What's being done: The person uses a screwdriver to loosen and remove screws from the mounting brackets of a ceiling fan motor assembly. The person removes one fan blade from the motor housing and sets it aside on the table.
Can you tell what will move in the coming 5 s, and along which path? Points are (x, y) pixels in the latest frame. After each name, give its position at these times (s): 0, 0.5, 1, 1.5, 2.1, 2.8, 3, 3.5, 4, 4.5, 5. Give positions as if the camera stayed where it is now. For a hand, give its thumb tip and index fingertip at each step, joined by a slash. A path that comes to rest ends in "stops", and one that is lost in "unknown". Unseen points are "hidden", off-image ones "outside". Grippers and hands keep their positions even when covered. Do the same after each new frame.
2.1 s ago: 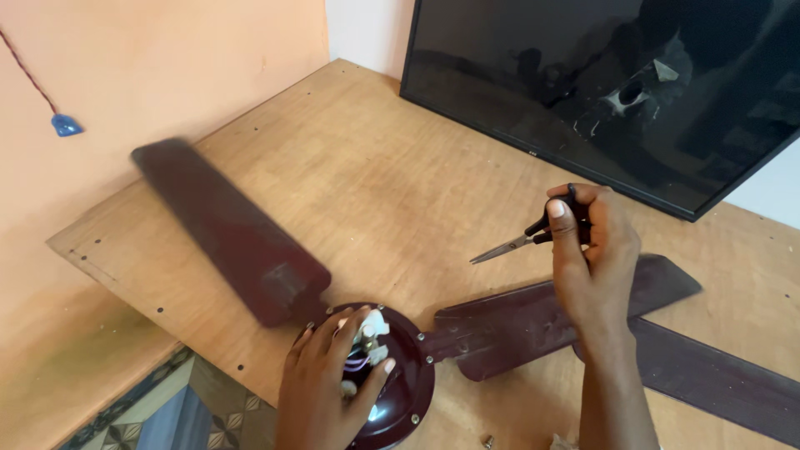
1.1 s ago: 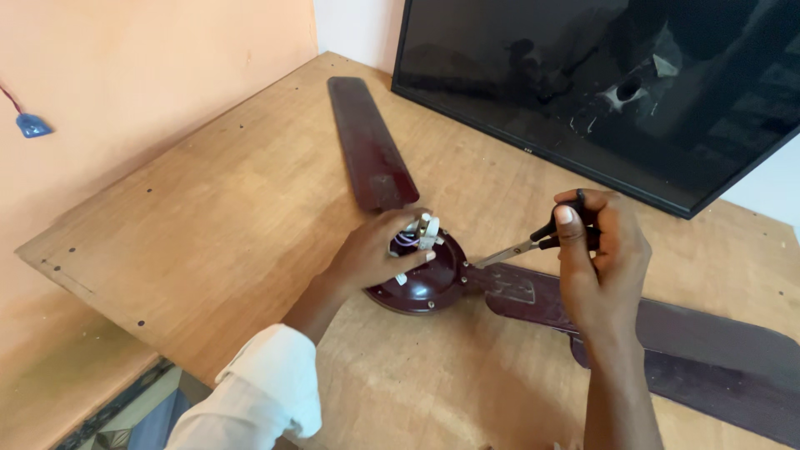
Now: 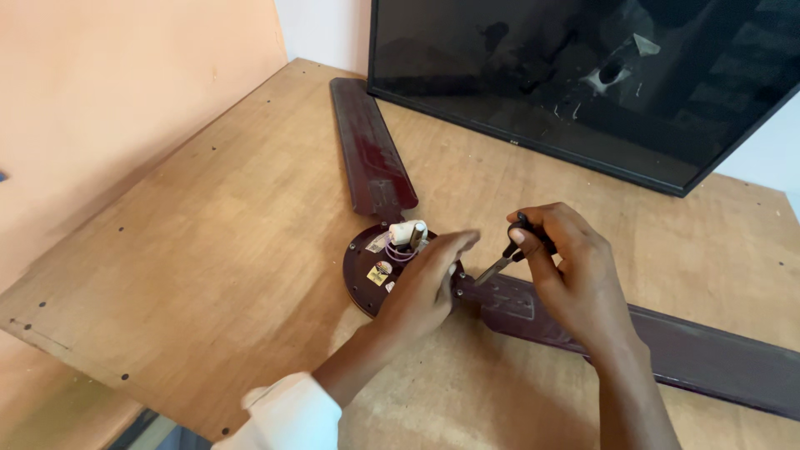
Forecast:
black-handled scissors: (509, 255) (494, 254) (487, 256) (484, 254) (487, 252) (486, 256) (483, 254) (488, 247) (488, 251) (487, 250) (480, 244)
left hand: (441, 283)/(476, 239) (476, 271)/(483, 260) (461, 281)/(474, 272) (471, 283)/(473, 274) (474, 283)/(473, 273) (476, 286)/(470, 279) (476, 287)/(470, 278) (467, 281)/(475, 273) (449, 277)/(477, 259) (447, 281)/(479, 262) (452, 280)/(472, 272)
right hand: (517, 231)/(518, 220) (500, 236)/(497, 221) (497, 238)/(488, 214) (490, 234)/(486, 211) (503, 231)/(495, 209) (510, 242)/(496, 220) (508, 246)/(492, 229) (510, 221)/(513, 198) (534, 234)/(502, 206) (531, 234)/(497, 203) (498, 231)/(489, 210)

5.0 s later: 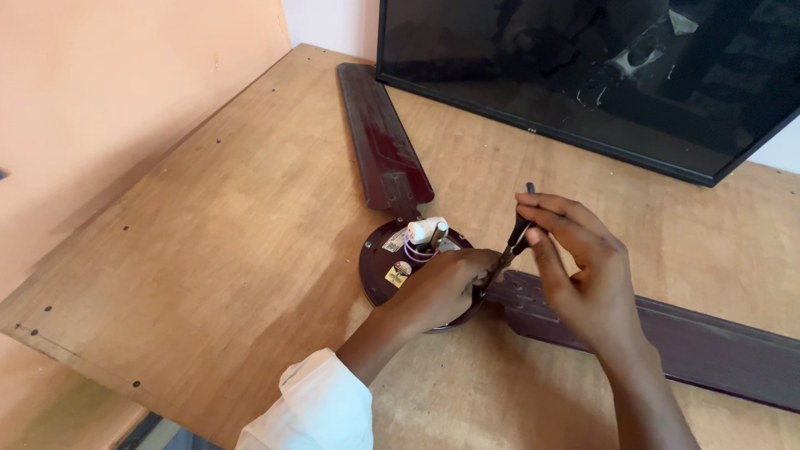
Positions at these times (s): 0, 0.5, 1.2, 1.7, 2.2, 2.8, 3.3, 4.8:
left hand: (476, 281)/(498, 273) (475, 282)/(501, 273) (480, 279)/(502, 267) (476, 280)/(503, 264) (480, 279)/(500, 263) (475, 280)/(502, 262) (483, 270)/(504, 253) (498, 272)/(527, 252)
right hand: (532, 232)/(522, 210) (545, 236)/(518, 195) (533, 225)/(525, 198) (534, 225)/(522, 211) (527, 229)/(521, 222) (549, 225)/(529, 207) (533, 223)/(534, 209) (555, 241)/(525, 224)

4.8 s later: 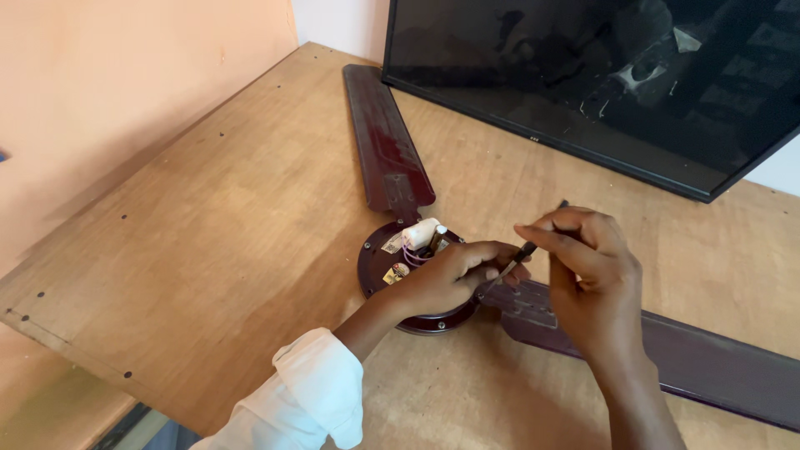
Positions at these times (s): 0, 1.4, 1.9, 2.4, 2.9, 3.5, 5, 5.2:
left hand: (495, 275)/(524, 256) (496, 266)/(521, 261) stops
right hand: (552, 245)/(523, 226) (530, 253)/(534, 223) (552, 240)/(529, 225) (534, 232)/(541, 216) (550, 235)/(527, 213) (521, 252)/(531, 217) (551, 231)/(541, 207) (547, 233)/(525, 203)

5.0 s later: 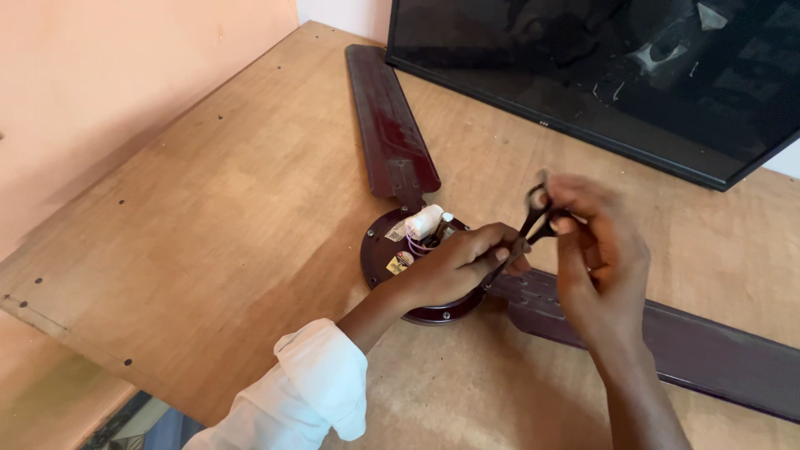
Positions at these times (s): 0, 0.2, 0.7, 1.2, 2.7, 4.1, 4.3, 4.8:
right hand: (563, 219)/(554, 195) (559, 221)/(538, 190) (550, 242)/(552, 206) (569, 219)/(568, 184) (527, 233)/(540, 220) (541, 223)/(552, 210) (539, 224)/(550, 212) (549, 213)/(556, 202)

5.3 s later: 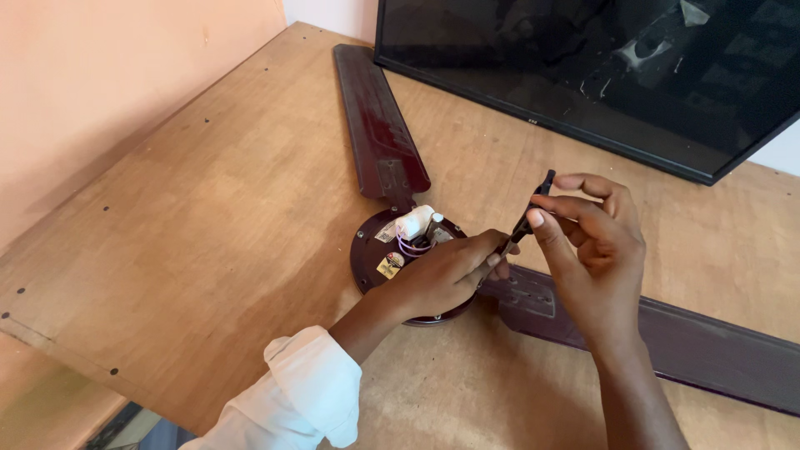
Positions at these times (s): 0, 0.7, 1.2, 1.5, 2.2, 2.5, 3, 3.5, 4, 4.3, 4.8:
black-handled scissors: (518, 234) (514, 237) (518, 240) (517, 241) (521, 237) (517, 237) (523, 237) (519, 239) (575, 227) (608, 229) (629, 232)
left hand: (497, 256)/(511, 253) (501, 253)/(506, 258) (494, 254)/(512, 257) (495, 256)/(512, 251) (501, 254)/(512, 255) (499, 254)/(507, 259) (502, 251)/(504, 261) (506, 258)/(503, 264) (463, 286)/(505, 267) (504, 298)/(521, 271) (533, 444)/(564, 432)
right hand: (536, 216)/(536, 199) (558, 219)/(546, 202) (543, 233)/(536, 198) (541, 217)/(538, 198) (544, 227)/(530, 203) (536, 220)/(534, 200) (569, 217)/(556, 187) (548, 221)/(553, 207) (618, 209)/(633, 194) (669, 213)/(687, 200) (681, 207)/(709, 201)

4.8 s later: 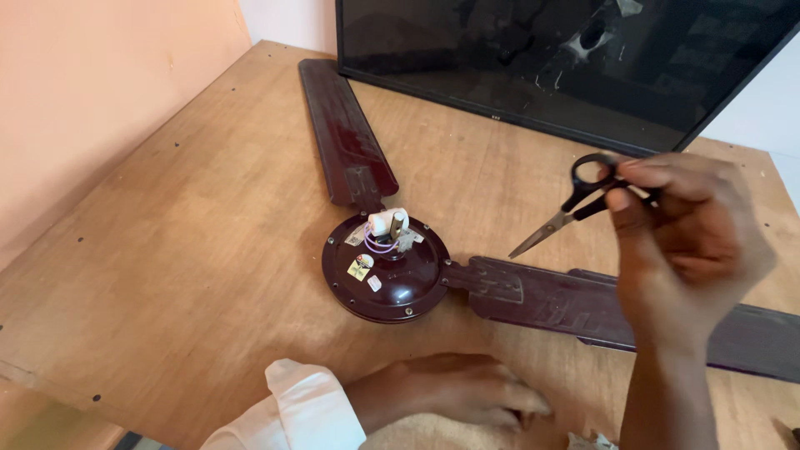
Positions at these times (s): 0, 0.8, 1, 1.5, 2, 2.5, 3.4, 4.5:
black-handled scissors: (571, 212) (522, 222) (506, 225) (491, 215) (464, 223) (461, 224) stops
left hand: (515, 430)/(544, 416) (495, 439)/(531, 436) (494, 440)/(529, 436) (436, 260)/(460, 227) (434, 262)/(458, 229) (432, 258)/(451, 239) (433, 262)/(449, 246) (432, 262)/(452, 237)
right hand: (616, 183)/(638, 175) (551, 194)/(555, 182) (533, 199)/(533, 188) (511, 196)/(509, 188) (484, 202)/(483, 199) (484, 202)/(480, 179) (483, 206)/(475, 178) (472, 209)/(468, 187)

